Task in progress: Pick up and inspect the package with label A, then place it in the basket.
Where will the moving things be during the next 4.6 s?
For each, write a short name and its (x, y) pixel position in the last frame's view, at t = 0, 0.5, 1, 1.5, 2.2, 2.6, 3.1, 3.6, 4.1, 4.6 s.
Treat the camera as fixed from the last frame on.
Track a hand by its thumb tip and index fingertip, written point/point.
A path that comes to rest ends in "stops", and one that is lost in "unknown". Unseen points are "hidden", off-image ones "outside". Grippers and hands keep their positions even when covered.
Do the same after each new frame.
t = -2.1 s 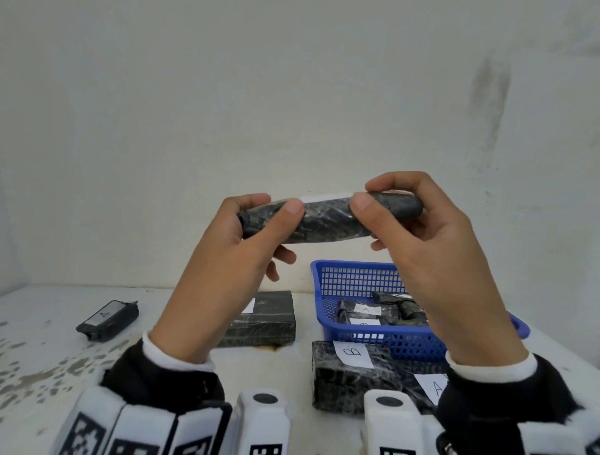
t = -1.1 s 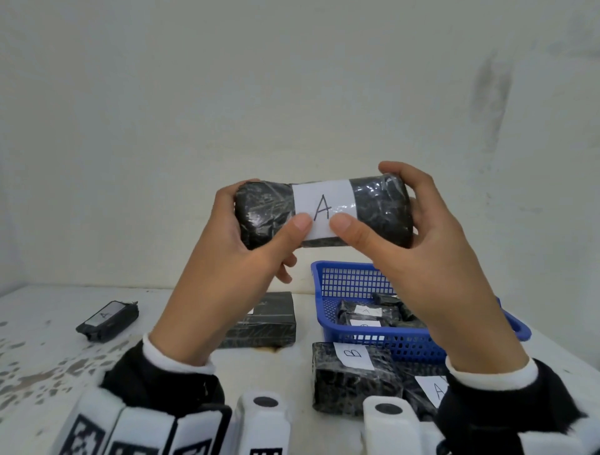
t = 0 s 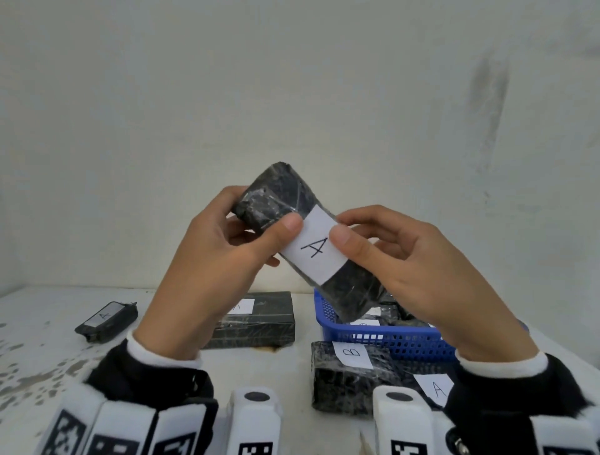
small oblong black wrapped package labeled A: (312, 242) (323, 266) (331, 252) (325, 236) (312, 217) (322, 214) (327, 230) (330, 240) (330, 244) (324, 238)
left hand: (299, 218)/(285, 203) (314, 230)/(307, 206) (335, 222)/(331, 207) (322, 213)/(324, 211) (319, 216)/(284, 188) (315, 227)/(300, 190) (318, 229)/(319, 201) (318, 225)/(324, 205) (323, 225)/(327, 205) (313, 216)/(322, 228)
right hand: (343, 235)/(322, 224) (342, 226)/(323, 232) (349, 219)/(329, 204) (343, 223)/(323, 206) (313, 242)/(334, 165) (322, 240)/(339, 176) (341, 224)/(327, 203) (346, 223)/(332, 197) (345, 216)/(329, 199) (350, 223)/(323, 215)

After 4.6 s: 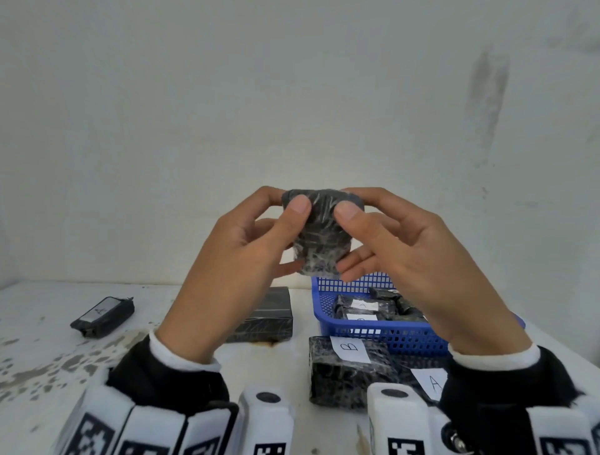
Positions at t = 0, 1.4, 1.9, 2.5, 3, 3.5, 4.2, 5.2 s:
small oblong black wrapped package labeled A: (322, 231) (326, 216) (326, 239) (320, 266) (316, 208) (324, 216) (513, 397) (581, 429)
large black wrapped box labeled A: (259, 317) (259, 317) (259, 317) (259, 317) (259, 317) (259, 317) (259, 317) (236, 331)
left hand: (312, 208)/(321, 221) (313, 226)/(313, 192) (315, 222)/(314, 205) (307, 211)/(286, 184) (259, 188)/(247, 180) (273, 204)/(267, 189) (309, 356)/(301, 353) (257, 322)/(232, 334)
right hand: (349, 214)/(321, 208) (335, 221)/(342, 160) (343, 216)/(336, 192) (329, 214)/(309, 208) (348, 227)/(369, 171) (380, 208)/(376, 164) (558, 389)/(546, 363) (559, 384)/(570, 363)

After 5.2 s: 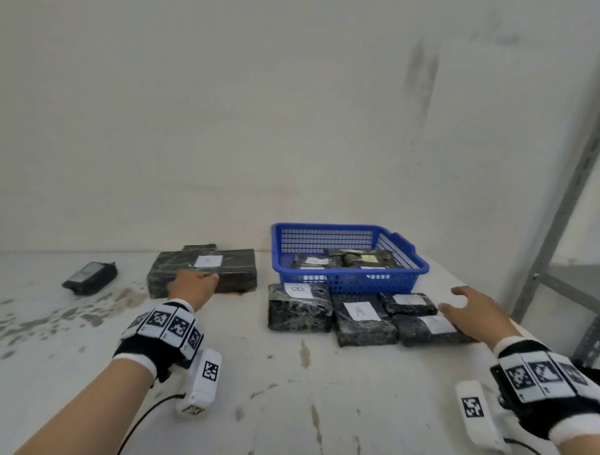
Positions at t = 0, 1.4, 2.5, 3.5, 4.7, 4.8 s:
large black wrapped box labeled A: (203, 270) (172, 189) (254, 148) (261, 165) (263, 171) (263, 172)
left hand: (224, 274)/(204, 285) (129, 195)/(136, 200) (206, 167)/(191, 141) (276, 194)/(205, 165) (190, 160)/(201, 156) (196, 157)/(202, 158)
right hand: (437, 303)/(450, 290) (279, 201)/(289, 179) (332, 171)/(343, 125) (286, 191)/(336, 143) (342, 165)/(348, 173) (337, 165)/(347, 171)

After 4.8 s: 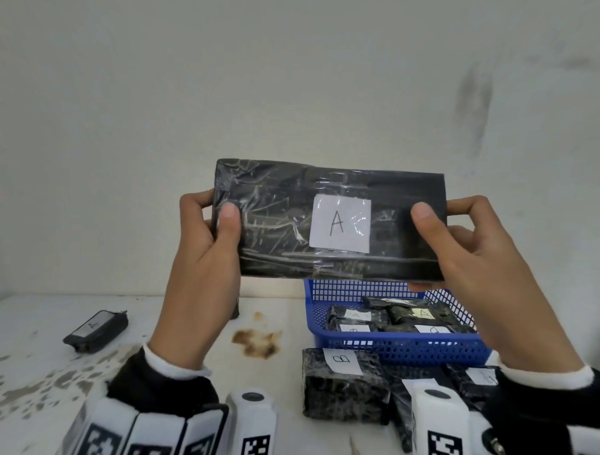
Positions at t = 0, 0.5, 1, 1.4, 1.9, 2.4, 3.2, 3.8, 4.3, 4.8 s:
large black wrapped box labeled A: (330, 220) (327, 228) (325, 242) (329, 240) (319, 243) (340, 249) (321, 261) (334, 256) (335, 232) (334, 218)
left hand: (228, 197)/(236, 198) (308, 233)/(238, 209) (330, 241)/(234, 223) (290, 224)/(241, 201) (220, 194)/(216, 209) (262, 204)/(234, 195) (316, 237)/(220, 204) (270, 208)/(234, 201) (267, 212)/(237, 176) (232, 202)/(241, 187)
right hand: (419, 206)/(426, 214) (370, 235)/(419, 201) (347, 241)/(419, 183) (374, 222)/(421, 175) (415, 200)/(416, 176) (430, 191)/(431, 181) (342, 239)/(410, 201) (358, 233)/(423, 199) (407, 206)/(422, 179) (424, 206)/(431, 168)

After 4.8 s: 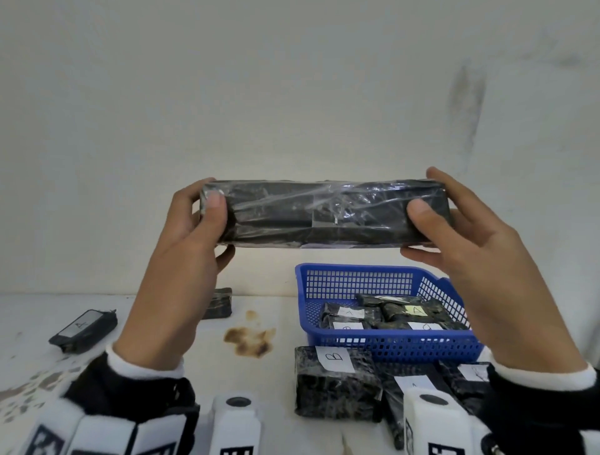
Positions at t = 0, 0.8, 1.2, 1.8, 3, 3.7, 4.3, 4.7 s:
large black wrapped box labeled A: (325, 214) (332, 222) (319, 229) (320, 232) (328, 194) (324, 201) (325, 215) (320, 220)
left hand: (220, 197)/(230, 182) (301, 235)/(241, 190) (325, 239)/(221, 195) (290, 211)/(211, 195) (234, 200)/(227, 158) (256, 216)/(225, 176) (302, 239)/(234, 187) (319, 242)/(230, 184)
right hand: (415, 201)/(424, 164) (373, 232)/(424, 167) (336, 248)/(400, 190) (365, 217)/(408, 191) (433, 208)/(402, 187) (397, 211)/(396, 179) (363, 231)/(404, 182) (328, 246)/(405, 186)

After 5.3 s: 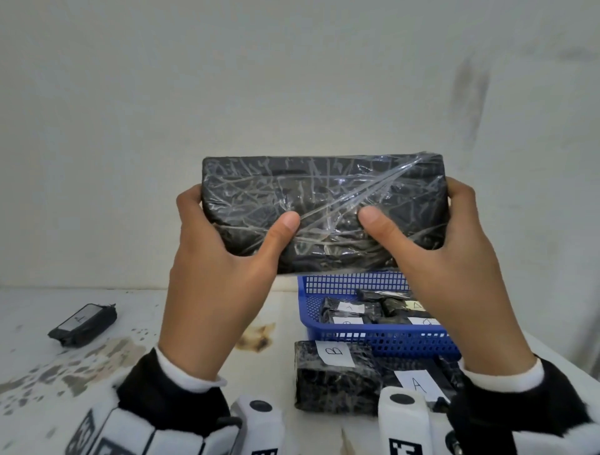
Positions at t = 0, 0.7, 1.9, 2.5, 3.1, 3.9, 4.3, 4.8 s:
large black wrapped box labeled A: (324, 213) (329, 221) (327, 249) (331, 247) (326, 234) (335, 216) (338, 216) (322, 221)
left hand: (294, 211)/(229, 183) (231, 193)/(235, 206) (317, 234)/(234, 194) (302, 210)/(224, 180) (245, 192)/(231, 189) (214, 181)/(228, 176) (283, 205)/(232, 178) (311, 231)/(218, 179)
right hand: (370, 208)/(413, 177) (412, 193)/(430, 180) (344, 234)/(424, 173) (359, 205)/(428, 180) (393, 197)/(396, 208) (425, 192)/(420, 186) (415, 190)/(420, 178) (348, 237)/(409, 177)

